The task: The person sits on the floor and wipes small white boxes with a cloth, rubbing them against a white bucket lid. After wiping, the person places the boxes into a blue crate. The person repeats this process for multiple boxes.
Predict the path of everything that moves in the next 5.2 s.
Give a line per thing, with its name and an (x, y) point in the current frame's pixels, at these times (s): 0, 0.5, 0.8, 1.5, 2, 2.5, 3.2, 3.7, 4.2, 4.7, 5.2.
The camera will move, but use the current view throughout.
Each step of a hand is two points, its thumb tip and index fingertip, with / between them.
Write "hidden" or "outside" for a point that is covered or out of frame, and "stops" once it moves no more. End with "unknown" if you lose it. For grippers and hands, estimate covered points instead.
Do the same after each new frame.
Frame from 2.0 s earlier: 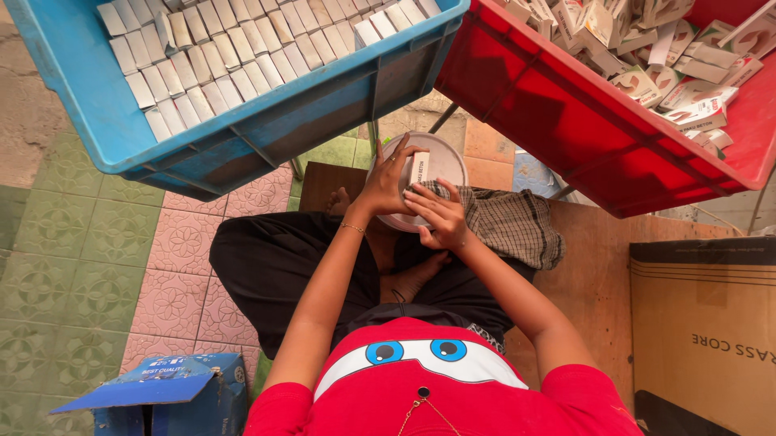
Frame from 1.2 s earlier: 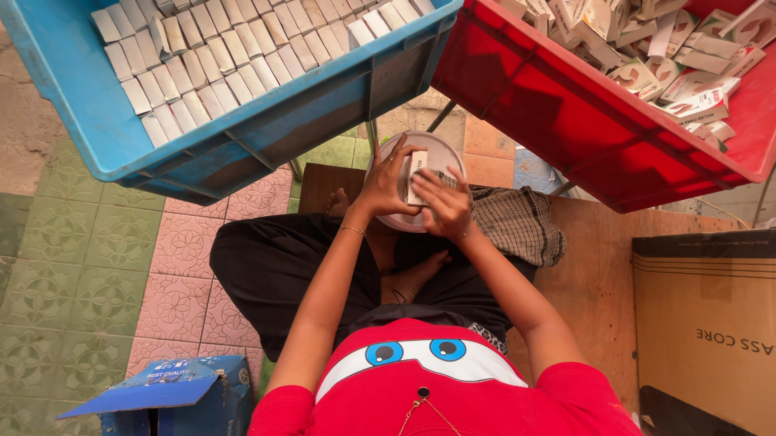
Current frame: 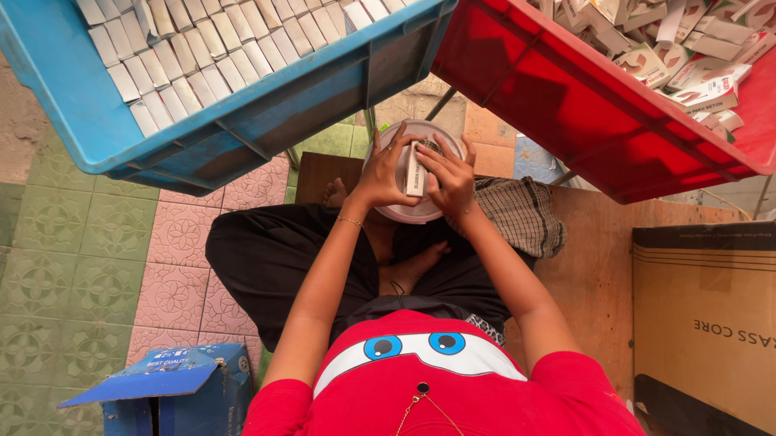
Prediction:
left hand: (422, 204)/(419, 139) (422, 208)/(421, 142) (419, 207)/(421, 143) (427, 217)/(423, 146) (429, 205)/(427, 137) (410, 202)/(410, 136) (415, 207)/(405, 145) stops
right hand: (429, 176)/(416, 155) (424, 210)/(406, 173) (420, 224)/(401, 187) (432, 205)/(413, 165) (440, 188)/(424, 148) (425, 206)/(412, 168) (408, 224)/(407, 173) (411, 183)/(418, 150) (384, 202)/(408, 152) (397, 181)/(423, 135) (397, 195)/(411, 152)

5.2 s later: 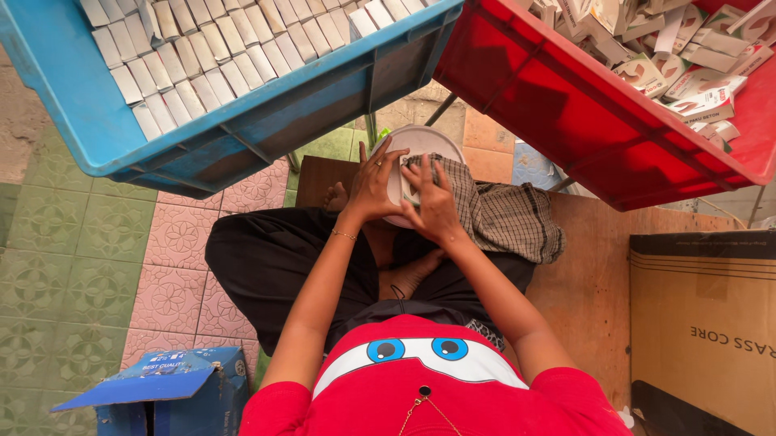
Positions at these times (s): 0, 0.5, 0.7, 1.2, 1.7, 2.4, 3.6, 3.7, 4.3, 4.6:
stack of small white boxes: (411, 179) (418, 179) (418, 176) (419, 175) (412, 154) outside (348, 22) stops
left hand: (411, 210)/(407, 152) (414, 212)/(408, 152) (415, 211)/(406, 150) (394, 168)/(391, 151) (407, 167)/(392, 139) (297, 18)/outside outside/(330, 3) outside/(336, 1) outside outside/(325, 5)
right hand: (399, 201)/(414, 158) (416, 209)/(430, 171) (419, 207)/(429, 171) (434, 181)/(444, 156) (424, 165)/(441, 137) (347, 15)/outside outside outside outside outside

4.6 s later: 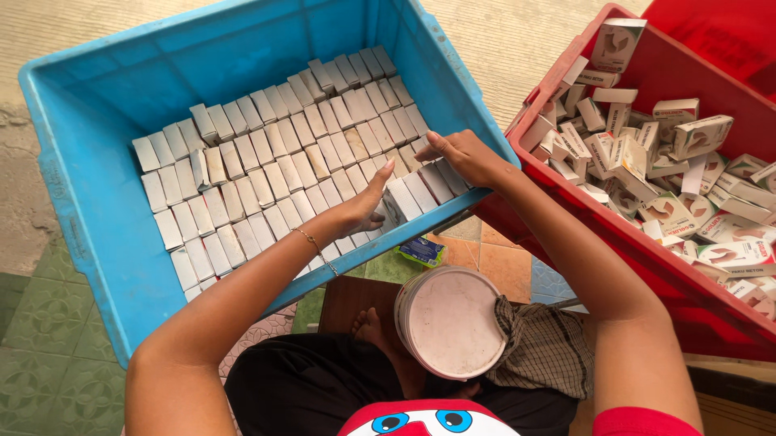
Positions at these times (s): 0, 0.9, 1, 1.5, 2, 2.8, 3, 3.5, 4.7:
stack of small white boxes: hidden hidden hidden (654, 149) (660, 168) (703, 161) (713, 163) (691, 248) (469, 346)
left hand: (395, 151)/(383, 175) (590, 116)/(569, 78) (629, 118)/(613, 83) (676, 110)/(628, 113) (758, 142)/(670, 165) (765, 127)/(693, 135) (768, 132)/(716, 124) (681, 331)/(643, 239) (468, 381)/(438, 336)
right hand: (429, 129)/(411, 159) (668, 146)/(661, 136) (722, 141)/(713, 133) (657, 170)/(660, 152) (615, 170)/(633, 172) (709, 137)/(676, 153) (705, 158)/(694, 161) (671, 281)/(692, 239) (508, 335)/(519, 318)

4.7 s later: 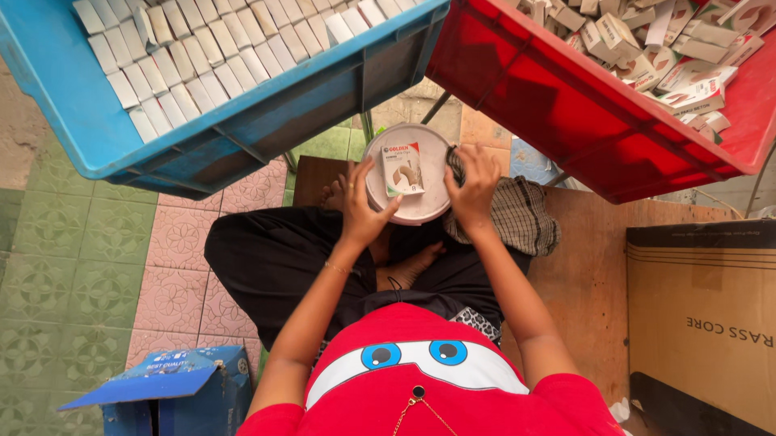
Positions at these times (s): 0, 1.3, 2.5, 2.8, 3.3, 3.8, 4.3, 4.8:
left hand: (403, 201)/(375, 162) (408, 188)/(401, 134) stops
right hand: (444, 168)/(454, 149) (437, 178)/(428, 180) (417, 186)/(405, 171) (406, 182)/(407, 149) (415, 188)/(408, 160) (407, 203)/(399, 172) (399, 176)/(395, 149) (388, 209)/(380, 179)

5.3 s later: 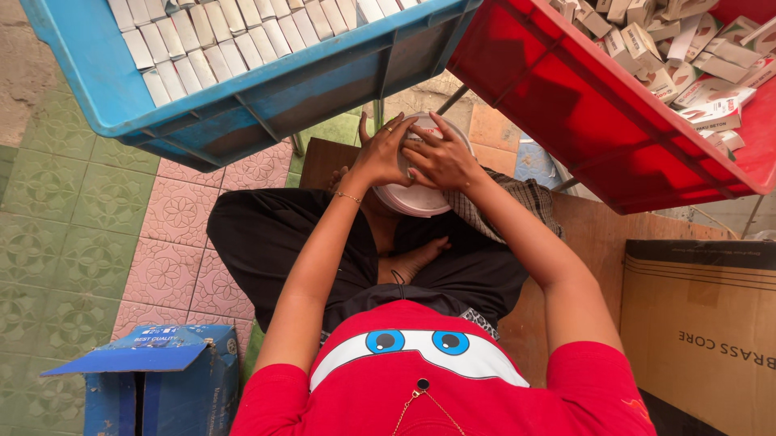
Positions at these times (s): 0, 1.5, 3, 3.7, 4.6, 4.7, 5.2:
right hand: (409, 169)/(402, 151) (412, 175)/(416, 141) (421, 171)/(430, 138) (432, 192)/(428, 167) (411, 164)/(419, 131) (408, 161)/(420, 130) (404, 165)/(414, 135)

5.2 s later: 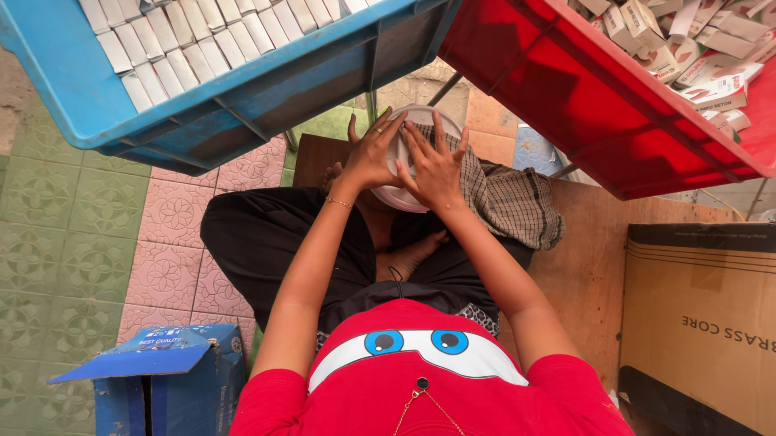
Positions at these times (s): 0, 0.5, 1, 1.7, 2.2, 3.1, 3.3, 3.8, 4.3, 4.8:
checkered cloth: (504, 200) (508, 203) (512, 205) (516, 205) (515, 203) (513, 204) (513, 204) (509, 202) (517, 200) (521, 206)
left hand: (398, 180)/(407, 113) (402, 184)/(407, 113) (406, 185)/(407, 115) (403, 186)/(407, 114) (401, 189)/(406, 117) (402, 188)/(406, 117) (402, 187)/(405, 117) (406, 186)/(404, 117) (401, 192)/(407, 120) (431, 191)/(432, 124)
right hand: (396, 162)/(404, 129) (402, 188)/(406, 153) (415, 159)/(421, 126) (420, 163)/(432, 126) (418, 189)/(434, 149) (424, 180)/(424, 154) (414, 189)/(410, 164) (410, 168)/(409, 144) (398, 186)/(397, 158) (453, 149)/(452, 141)

